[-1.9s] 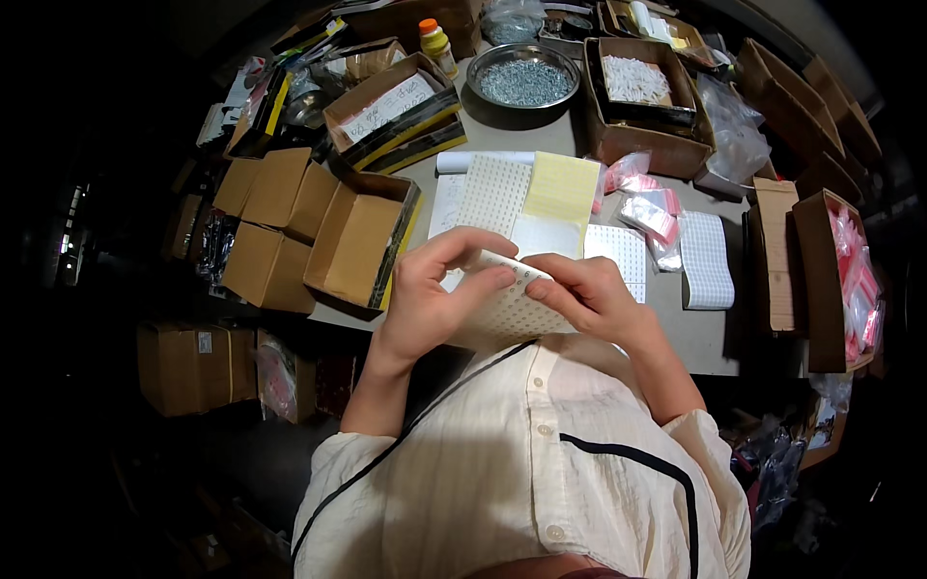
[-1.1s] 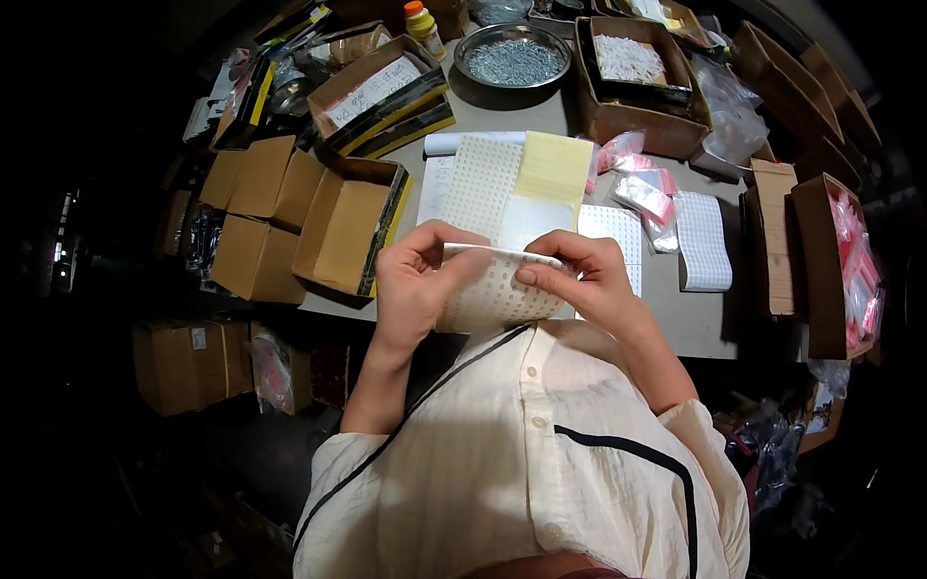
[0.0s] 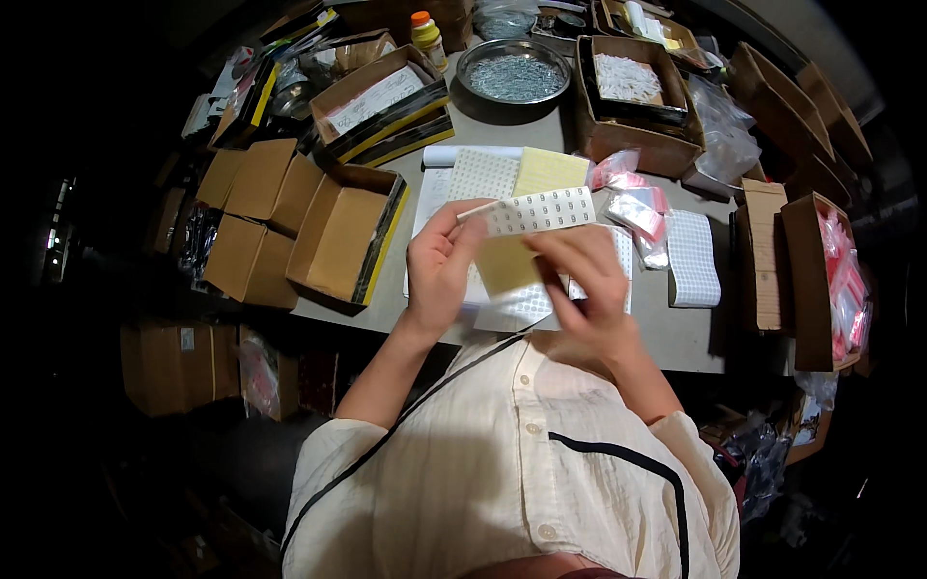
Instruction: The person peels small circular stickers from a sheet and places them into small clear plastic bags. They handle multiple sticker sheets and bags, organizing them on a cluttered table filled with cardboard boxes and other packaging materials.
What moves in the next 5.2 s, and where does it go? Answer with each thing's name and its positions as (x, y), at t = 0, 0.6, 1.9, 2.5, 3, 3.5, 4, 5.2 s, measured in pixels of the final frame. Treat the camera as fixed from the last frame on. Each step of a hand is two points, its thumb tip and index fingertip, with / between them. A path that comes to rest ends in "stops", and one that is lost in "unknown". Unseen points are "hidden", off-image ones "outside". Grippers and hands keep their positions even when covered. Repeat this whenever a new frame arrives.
folded sticker sheet with yellow backing: (516, 246) (517, 280) (418, 287) (410, 298) (389, 366) (368, 359) (335, 329) (390, 298)
rubber-banded stack of white sticker sheets: (617, 253) (617, 253) (609, 317) (710, 318) (687, 269) (713, 237) (713, 259) (713, 259)
white sticker sheet with cut corner: (516, 313) (516, 313) (516, 313) (516, 313) (516, 313) (516, 313) (516, 313) (609, 281)
left hand: (480, 222)/(493, 206) (512, 247)/(514, 242) (376, 251)/(382, 244) (354, 272)/(360, 259) (330, 373)/(330, 358) (306, 361)/(309, 347) (289, 324)/(294, 315) (358, 257)/(365, 251)
right hand: (549, 270)/(531, 242) (534, 255)/(540, 244) (600, 342)/(633, 316) (757, 340)/(710, 275) (658, 280)/(695, 259) (701, 248)/(719, 240) (666, 261)/(673, 251) (640, 280)/(636, 274)

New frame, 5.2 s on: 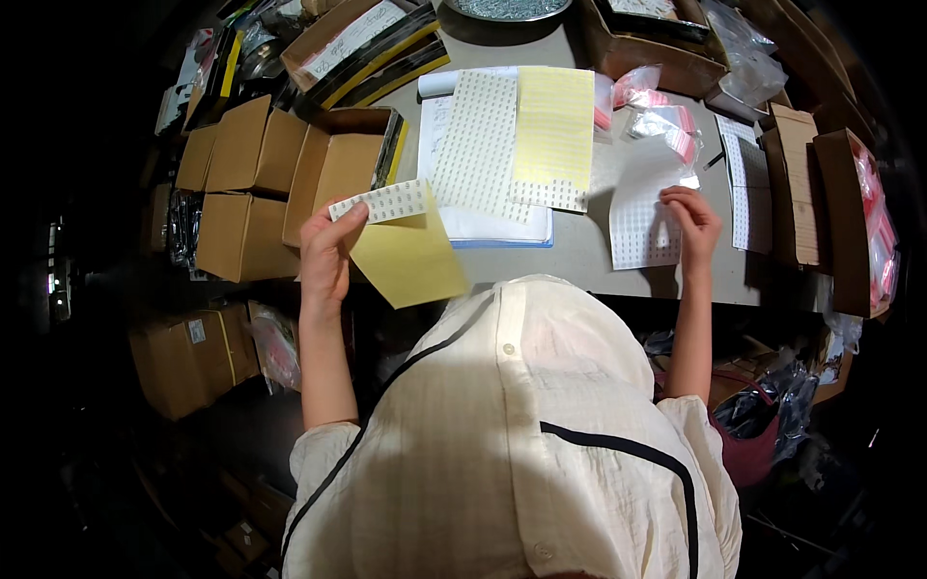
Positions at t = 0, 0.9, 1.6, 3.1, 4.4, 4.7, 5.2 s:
folded sticker sheet with yellow backing: (401, 246) (436, 239) (432, 246) (441, 232) (452, 237) (445, 242) (431, 268)
white sticker sheet with cut corner: (647, 206) (629, 190) stops
left hand: (358, 206)/(365, 198) (419, 196)/(418, 193) (419, 195)/(414, 191) (428, 207)/(421, 199) (442, 218)/(437, 208) (442, 218)/(436, 208) (435, 241)/(427, 230)
right hand: (674, 204)/(669, 198) (646, 223)/(660, 216) (623, 273)/(624, 256) (562, 261)/(556, 254) (565, 268)/(570, 274) (555, 269)/(560, 272) (498, 257)/(512, 260)

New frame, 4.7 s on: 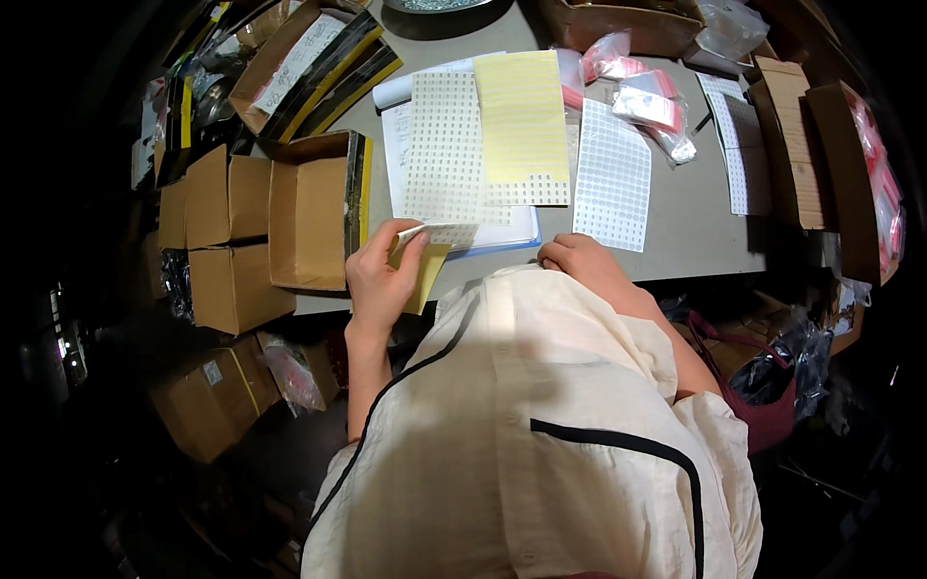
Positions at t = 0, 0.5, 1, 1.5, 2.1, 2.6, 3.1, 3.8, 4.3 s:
folded sticker sheet with yellow backing: (429, 261) (422, 283) (427, 297) (427, 297) (427, 297) (427, 297) (427, 297) (458, 228) (706, 247)
mostly empty yellow sticker sheet: (523, 129) (523, 129) (523, 129) (523, 129) (523, 129) (525, 129) (609, 79) (500, 132) (500, 132)
full cream sticker sheet: (445, 148) (445, 148) (443, 147) (431, 150) (402, 147) (407, 157) stops
full cream sticker sheet: hidden hidden hidden (475, 204) (467, 175) (467, 175) (484, 153) (457, 183) (457, 183)
left hand: (421, 237)/(413, 228) (421, 257)/(412, 246) (430, 251)/(421, 237) (443, 248)/(429, 243) (443, 249)/(432, 246) (456, 252)/(444, 249) (456, 245)/(440, 245) (424, 238)/(422, 211) (462, 240)/(466, 220)
right hand: (547, 267)/(554, 268) (488, 262)/(503, 261) (491, 262)/(503, 262) (500, 265)/(504, 267) (502, 269)/(497, 267) (565, 159)/(573, 146) (626, 134)/(624, 128) (507, 247)/(495, 170) (742, 218)/(736, 197)

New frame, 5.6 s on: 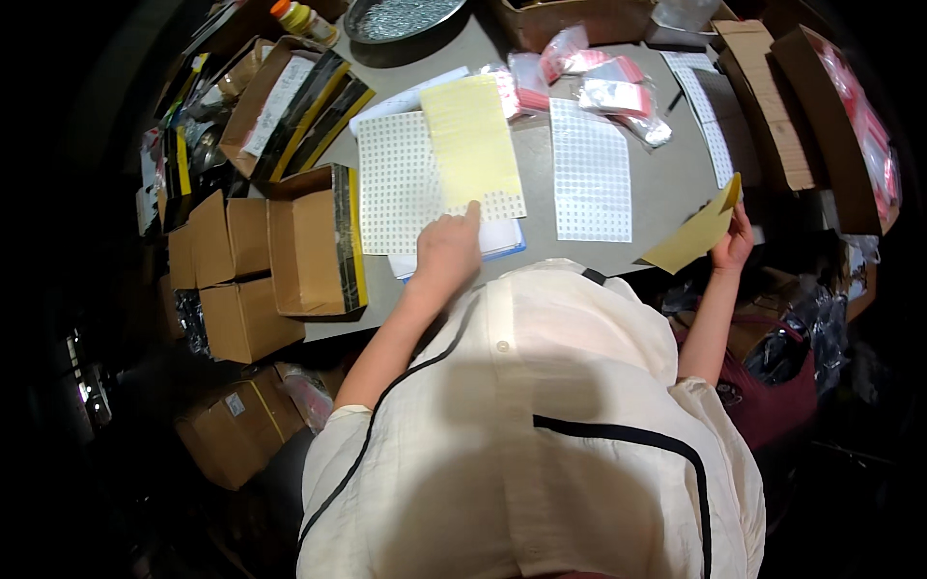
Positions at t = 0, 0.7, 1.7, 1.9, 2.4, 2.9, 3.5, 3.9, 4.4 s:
folded sticker sheet with yellow backing: (697, 233) (702, 230) (701, 230) (704, 231) (703, 231) (708, 232) (707, 231) (720, 231) (657, 281)
left hand: (468, 234)/(473, 204) (518, 245)/(535, 226) (535, 239)/(559, 220) (536, 238)/(559, 218) (536, 236)/(556, 212) (537, 237)/(556, 212) (535, 235)/(558, 211) (536, 239)/(557, 211) (537, 245)/(556, 209)
right hand: (739, 207)/(732, 190) (742, 209)/(732, 193) (739, 211)/(732, 191) (739, 211)/(732, 191) (742, 211)/(732, 197) (745, 212)/(735, 192) (744, 211)/(734, 195) (733, 226)/(717, 210) (663, 259)/(638, 244)

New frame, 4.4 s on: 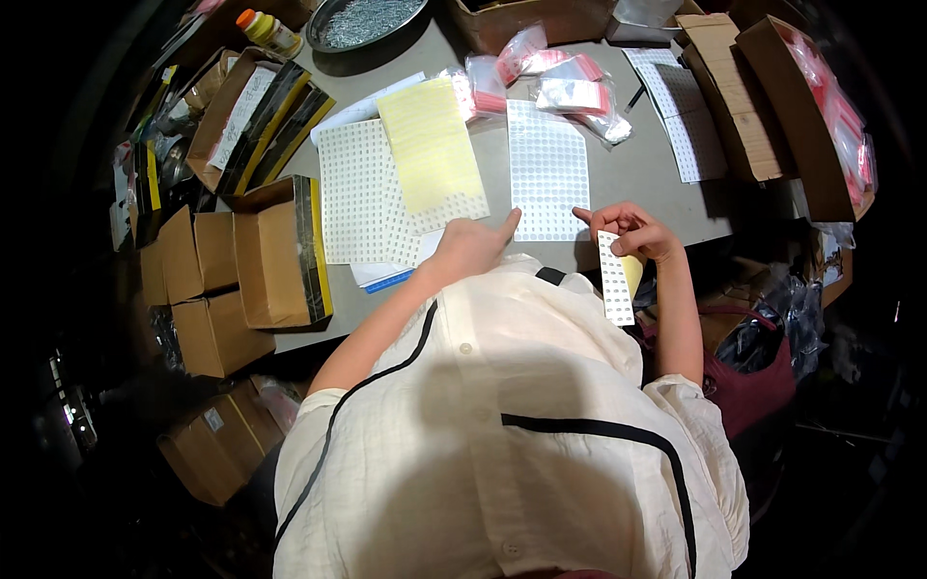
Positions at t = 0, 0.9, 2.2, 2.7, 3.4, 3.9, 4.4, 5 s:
folded sticker sheet with yellow backing: (620, 278) (616, 280) (627, 264) (630, 259) (612, 202) (515, 211) (509, 215) (470, 195)
left hand: (499, 247)/(516, 210) (502, 243)/(526, 209) (496, 233)/(499, 231) (495, 235)/(496, 237) (522, 202)/(513, 180) (488, 183)/(490, 162) (474, 193)/(458, 161) (419, 170)/(435, 149)
right hand: (625, 256)/(599, 242) (618, 258)/(599, 242) (629, 241)/(608, 228) (632, 236)/(611, 225) (642, 162)/(639, 149) (567, 187)/(565, 167) (558, 193)/(562, 177) (547, 175)/(541, 145)

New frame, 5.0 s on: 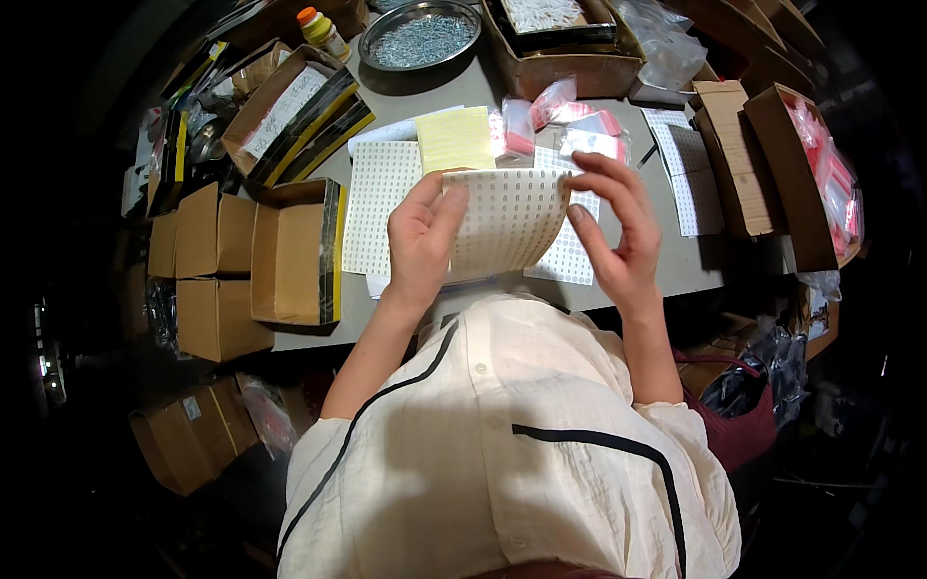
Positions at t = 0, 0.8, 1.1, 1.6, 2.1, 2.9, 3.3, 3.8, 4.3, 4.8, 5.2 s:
folded sticker sheet with yellow backing: (504, 221) (514, 265) (520, 265) (521, 270) (523, 269) (488, 294) (512, 223) (532, 222) (523, 231) (516, 236) (514, 239)
left hand: (462, 191)/(477, 176) (505, 227)/(512, 231) (509, 225)/(513, 237) (512, 227)/(517, 241) (517, 228)/(521, 243) (508, 235)/(510, 226) (478, 211)/(490, 194) (488, 213)/(498, 177) (495, 239)/(487, 174) (461, 215)/(466, 179) (471, 235)/(473, 205)
right hand: (573, 213)/(572, 186) (524, 219)/(523, 204) (531, 221)/(528, 207) (537, 225)/(530, 208) (539, 233)/(535, 218) (486, 273)/(484, 259) (570, 198)/(580, 170) (582, 201)/(566, 189) (576, 211)/(565, 198) (576, 210)/(562, 205) (579, 212)/(562, 207)

